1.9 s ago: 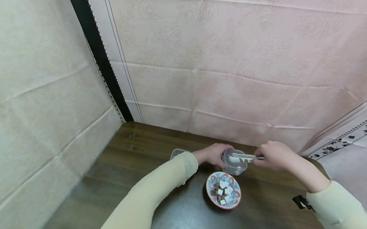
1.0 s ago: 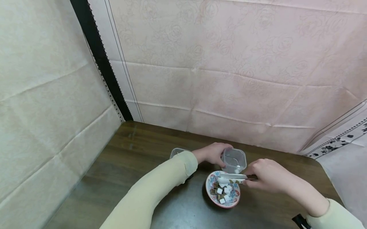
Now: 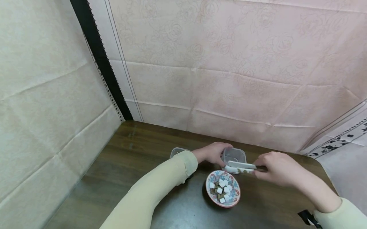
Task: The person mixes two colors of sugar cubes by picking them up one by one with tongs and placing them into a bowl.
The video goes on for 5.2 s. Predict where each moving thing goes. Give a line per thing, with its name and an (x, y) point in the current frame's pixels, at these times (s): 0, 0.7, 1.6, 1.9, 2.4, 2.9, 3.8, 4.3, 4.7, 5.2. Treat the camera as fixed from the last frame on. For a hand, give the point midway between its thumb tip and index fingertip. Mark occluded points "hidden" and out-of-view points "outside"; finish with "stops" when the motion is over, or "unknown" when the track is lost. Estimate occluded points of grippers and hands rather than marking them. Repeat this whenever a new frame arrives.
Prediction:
white tongs with leaf pattern: (242, 167) (247, 159) (239, 161) (239, 160) (241, 160) (239, 161) (246, 164) (236, 181) (231, 183) (238, 172)
white sugar cube: hidden hidden hidden hidden hidden hidden (232, 163) (221, 182) (217, 184) (217, 185)
right hand: (252, 174) (257, 160) (244, 158) (245, 158) (247, 158) (246, 158) (258, 169) (248, 185) (244, 186) (249, 178)

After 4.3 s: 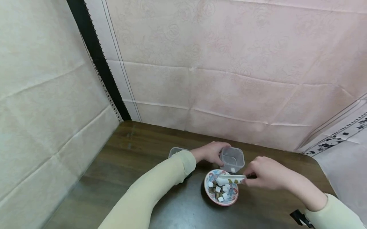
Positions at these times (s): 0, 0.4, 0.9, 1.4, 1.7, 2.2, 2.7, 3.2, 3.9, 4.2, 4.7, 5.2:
white tongs with leaf pattern: (233, 179) (228, 182) (236, 170) (245, 157) (243, 156) (239, 160) (236, 162) (236, 162) (242, 156) (242, 159) (237, 177) (233, 186)
white sugar cube: (233, 169) (233, 169) (233, 169) (233, 169) (233, 169) (233, 169) hidden hidden (230, 156) (228, 157) (221, 177) (217, 189)
right hand: (246, 183) (242, 184) (246, 176) (256, 161) (254, 158) (247, 159) (246, 162) (243, 161) (251, 159) (252, 164) (248, 182) (245, 190)

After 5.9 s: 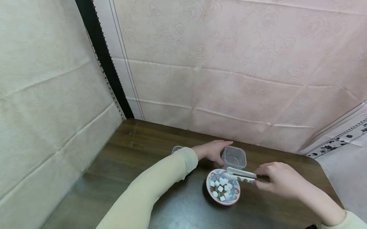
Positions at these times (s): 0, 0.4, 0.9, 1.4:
white tongs with leaf pattern: (243, 176) (256, 167) (272, 175) (264, 184)
left hand: (227, 153) (220, 144) (199, 137) (168, 139)
right hand: (252, 183) (265, 177) (281, 190) (273, 197)

